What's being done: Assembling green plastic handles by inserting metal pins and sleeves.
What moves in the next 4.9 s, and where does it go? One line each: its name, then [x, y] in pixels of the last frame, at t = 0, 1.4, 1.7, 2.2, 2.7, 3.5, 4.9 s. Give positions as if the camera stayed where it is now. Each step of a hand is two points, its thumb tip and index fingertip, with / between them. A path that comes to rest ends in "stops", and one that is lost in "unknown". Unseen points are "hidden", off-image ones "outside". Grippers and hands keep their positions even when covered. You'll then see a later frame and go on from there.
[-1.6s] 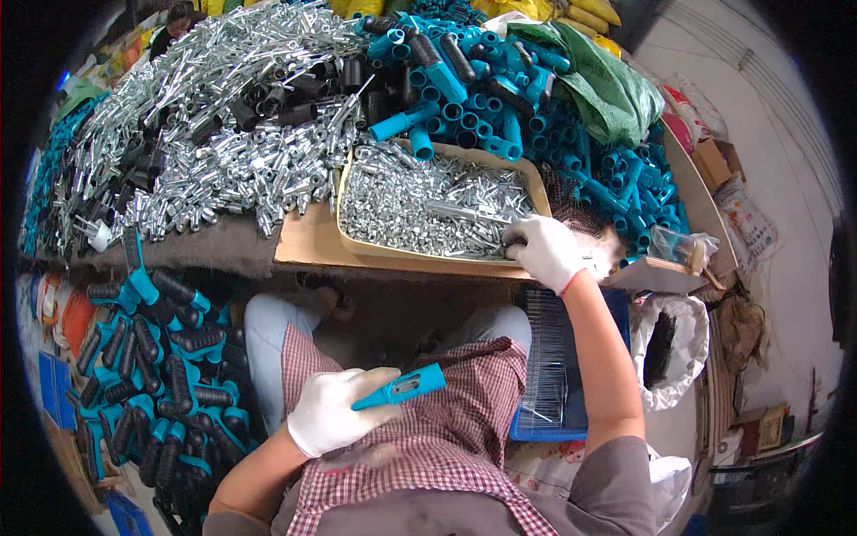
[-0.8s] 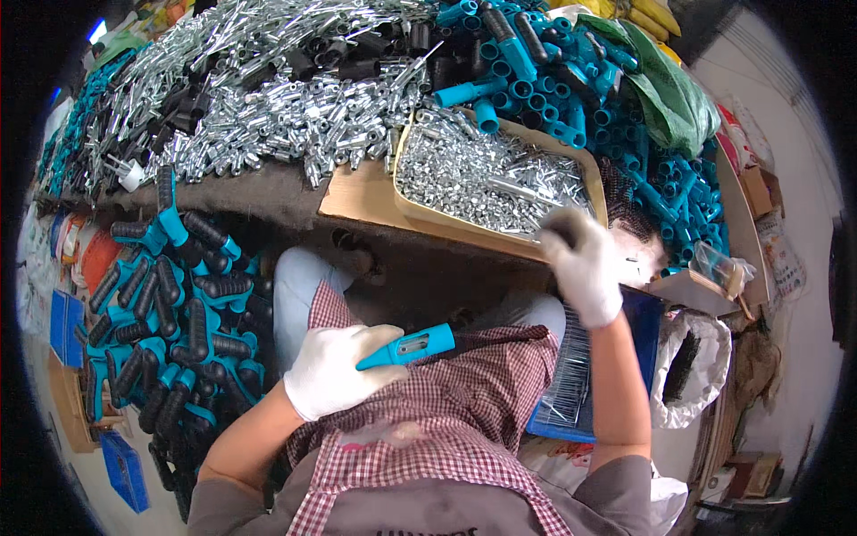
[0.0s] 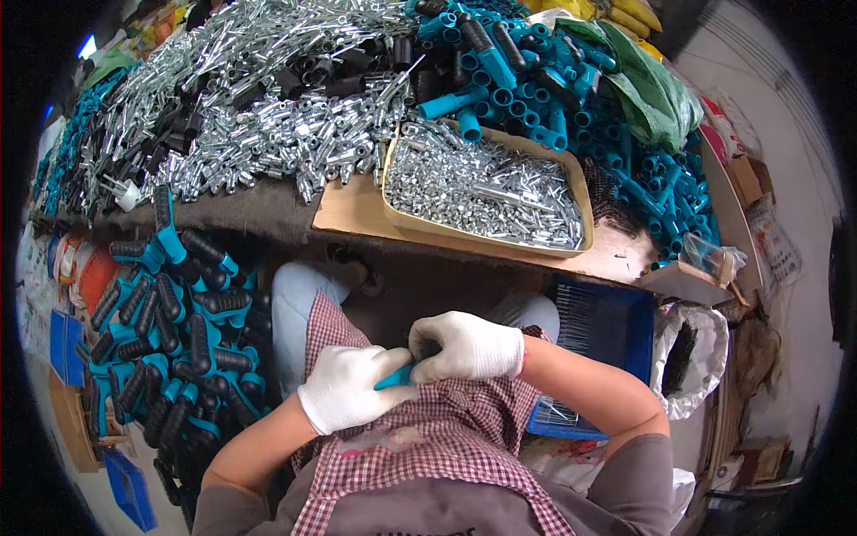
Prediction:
teal slotted plastic tube: [399, 377] [419, 289] [407, 271] [404, 269] [406, 288] [418, 352] [401, 331]
long metal bar: [506, 198] [495, 194] [512, 163] [515, 178] [517, 191] stops
left hand: [415, 396]/[405, 364] [386, 340]/[392, 304] [383, 331]/[386, 292] [381, 329]/[372, 279] [368, 337]/[358, 287] [398, 388]/[413, 341] [378, 359]/[385, 313]
right hand: [416, 379]/[417, 356] [508, 205]/[514, 191] [523, 194]/[530, 168] [482, 267]/[493, 220] [516, 217]/[524, 191] [420, 373]/[419, 341] [428, 268]/[423, 264]

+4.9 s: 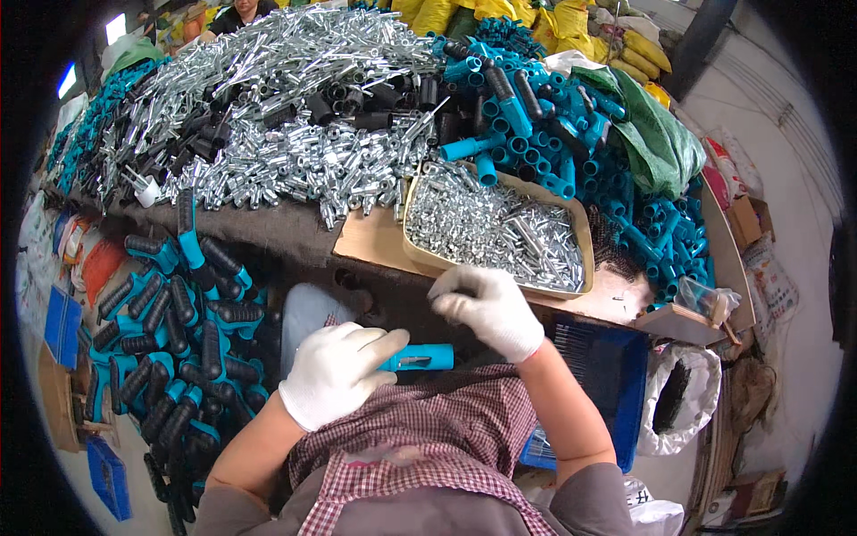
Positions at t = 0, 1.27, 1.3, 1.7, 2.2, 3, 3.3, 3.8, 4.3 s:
teal slotted plastic tube: [412, 358] [409, 350] [408, 349] [397, 310] [403, 327] [392, 327] [406, 323] [428, 361] [439, 369]
black grip sleeve: hidden hidden hidden hidden hidden hidden [472, 285] [466, 320] [474, 320]
left hand: [388, 383]/[400, 340] [389, 377]/[393, 342] [387, 377]/[391, 344] [384, 339]/[387, 311] [386, 350]/[396, 325] [376, 341]/[391, 324] [388, 339]/[404, 328] [412, 389]/[418, 368] [416, 380]/[435, 377]
right hand: [442, 302]/[437, 298] [472, 244]/[477, 239] [473, 244]/[478, 240] [424, 318]/[429, 309] [397, 334]/[411, 308] [515, 191]/[517, 190] [501, 282]/[505, 248] [486, 315]/[490, 296] [498, 317]/[488, 274]

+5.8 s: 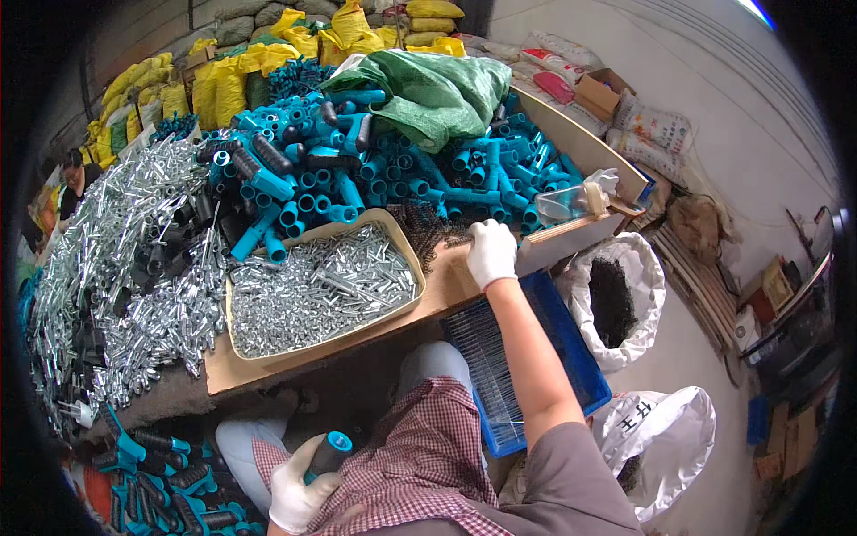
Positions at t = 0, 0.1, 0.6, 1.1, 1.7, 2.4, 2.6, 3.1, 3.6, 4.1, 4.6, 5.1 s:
teal slotted plastic tube: [335, 445] [341, 443] [342, 437] [337, 431] [324, 418] [314, 418] [304, 424] [289, 424] [287, 474] [300, 520] [292, 497] [267, 478]
black grip sleeve: [327, 457] [332, 455] [334, 448] [329, 443] [317, 432] [308, 432] [298, 438] [282, 440] [291, 469] [309, 515] [302, 487] [269, 473]
dark coil spring: hidden hidden hidden hidden hidden [327, 398] [314, 403] [299, 402] hidden hidden hidden hidden
teal and black pistol-grip handle: hidden hidden hidden hidden hidden [356, 124] [372, 117] [353, 358] [347, 428] [350, 436] [353, 436] [293, 427]
left hand: [343, 480]/[321, 439] [348, 478]/[326, 437] [350, 470]/[328, 432] [345, 467]/[323, 427] [340, 458]/[307, 413] [329, 454]/[296, 415] [319, 463]/[289, 420] [307, 466]/[270, 423] [308, 496]/[284, 452] [304, 534]/[328, 511] [317, 505]/[299, 474] [297, 477]/[281, 467]
right hand: [476, 240]/[470, 236] [473, 239]/[469, 237] [471, 251]/[472, 243] [468, 244]/[470, 237] [329, 404]/[323, 395] [345, 128]/[370, 119] [377, 128]/[396, 112] [386, 396]/[382, 345] [364, 459]/[337, 397] [365, 491]/[331, 504] [354, 397]/[316, 376] [317, 463]/[292, 443]

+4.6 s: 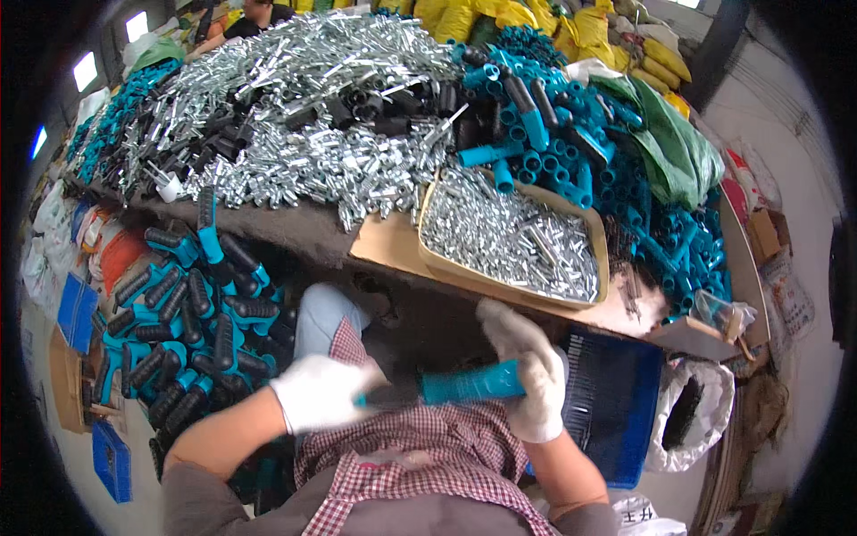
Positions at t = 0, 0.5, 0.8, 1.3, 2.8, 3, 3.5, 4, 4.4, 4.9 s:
teal slotted plastic tube: [375, 398] [363, 365] [364, 363] [367, 358] [432, 369] [425, 368] [431, 371] [445, 390] [436, 384] [451, 390]
black grip sleeve: [394, 395] [369, 362] [388, 376] [374, 355] [445, 401] [437, 403] hidden hidden hidden hidden
teal and black pistol-grip handle: [485, 382] [433, 338] [433, 371] [435, 330] [459, 437] [458, 437] [516, 393] [515, 399] [543, 391] [541, 395]
short metal fitting: hidden hidden hidden hidden hidden hidden [360, 315] [380, 358] stops
left hand: [375, 416]/[378, 378] [375, 380]/[365, 360] [381, 395]/[380, 373] [380, 373]/[376, 351] [330, 207]/[310, 195] [324, 209]/[306, 193] [377, 325]/[367, 311] [382, 365]/[384, 356] [379, 356]/[377, 348] [377, 386]/[389, 361]
right hand: [547, 352]/[504, 312] [462, 388]/[448, 355] [457, 402]/[446, 367] [470, 381]/[469, 347] [417, 381]/[411, 356] [416, 377]/[406, 353] [415, 378]/[419, 333] [421, 409]/[415, 367] [422, 395]/[424, 354] [426, 398]/[431, 365]

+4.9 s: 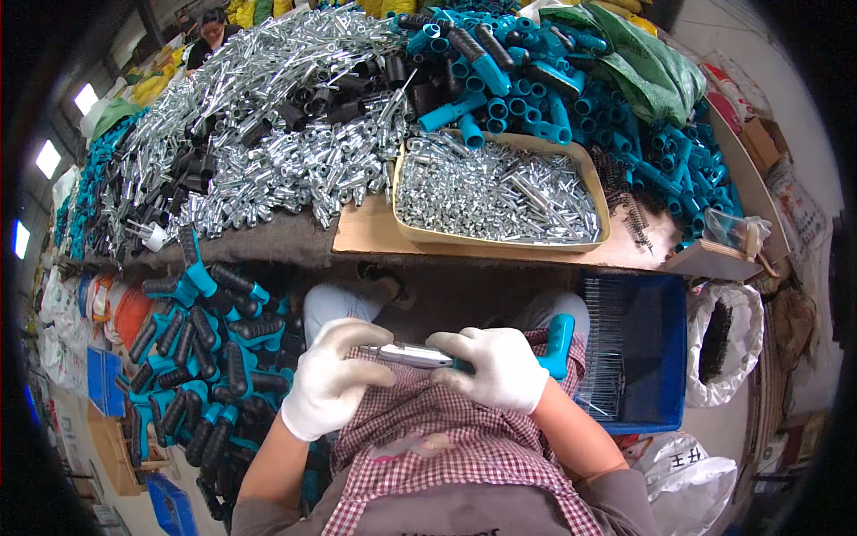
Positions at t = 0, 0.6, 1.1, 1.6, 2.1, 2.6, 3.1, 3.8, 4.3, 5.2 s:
teal slotted plastic tube: [462, 364] [461, 360] [468, 349] hidden hidden hidden hidden hidden hidden [192, 376]
black grip sleeve: hidden hidden hidden [425, 363] hidden hidden hidden hidden hidden [177, 372]
teal and black pistol-grip handle: [557, 351] [568, 339] [477, 374] [438, 343] [434, 352] [457, 337] hidden hidden [422, 328] [136, 368]
short metal fitting: [379, 351] [387, 352] [475, 270] hidden hidden hidden hidden hidden hidden hidden
left hand: [384, 378]/[388, 350] [390, 369]/[393, 342] [406, 383]/[389, 311] [428, 379]/[425, 345] [442, 366]/[432, 345] [466, 351]/[452, 339] [463, 346]/[459, 342] [458, 349]/[456, 345] [419, 348]/[420, 314] [132, 403]/[118, 347]
right hand: [438, 378]/[437, 343] [443, 374]/[443, 340] [472, 354]/[447, 324] [438, 345]/[436, 342] [428, 347]/[429, 343] [458, 318]/[453, 319] [460, 318]/[461, 311] [452, 315]/[448, 310] [494, 317]/[489, 311] [485, 317]/[482, 313]

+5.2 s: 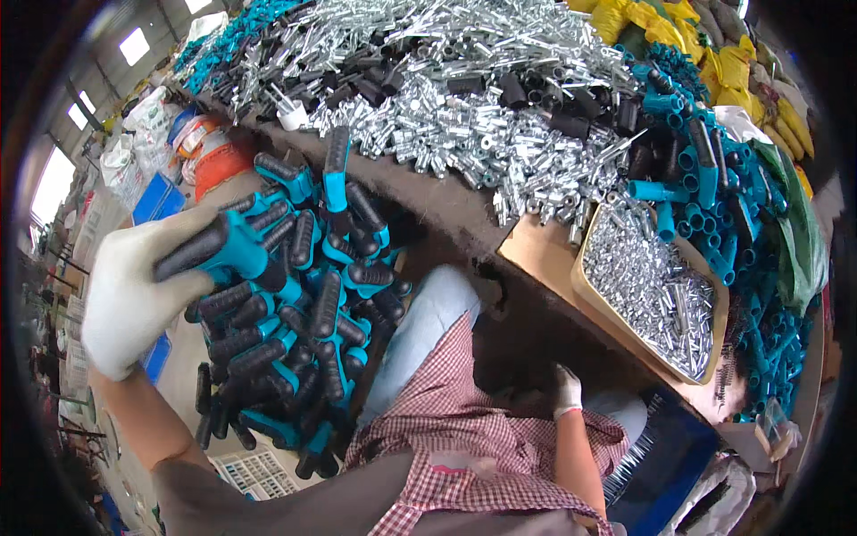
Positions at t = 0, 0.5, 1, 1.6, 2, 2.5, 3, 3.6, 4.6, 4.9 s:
teal and black pistol-grip handle: [222, 247] hidden hidden [256, 281] stops
metal plunger with thin rod: [613, 151] [613, 151] [613, 151] [626, 150] [587, 137] [536, 243] [526, 297] [551, 393] [545, 355] [530, 396]
metal sleeve tube: hidden hidden hidden hidden hidden hidden [572, 339] [545, 426] [567, 399] [560, 417]
left hand: [193, 280]/[210, 209] [295, 278]/[299, 237] [302, 288]/[284, 280] [615, 162]/[607, 152] [590, 159]/[580, 120] [523, 208]/[540, 221] [492, 264]/[511, 271] [561, 411]/[570, 375] [561, 358]/[546, 301] [522, 413]/[545, 384]
right hand: [555, 371]/[555, 365] [539, 381]/[545, 373] [557, 362]/[550, 355] [651, 192]/[648, 186] [620, 159]/[622, 159] [631, 149]/[633, 153] [568, 362]/[578, 319] [580, 398]/[537, 379] [582, 434]/[586, 413] [565, 433]/[577, 404]

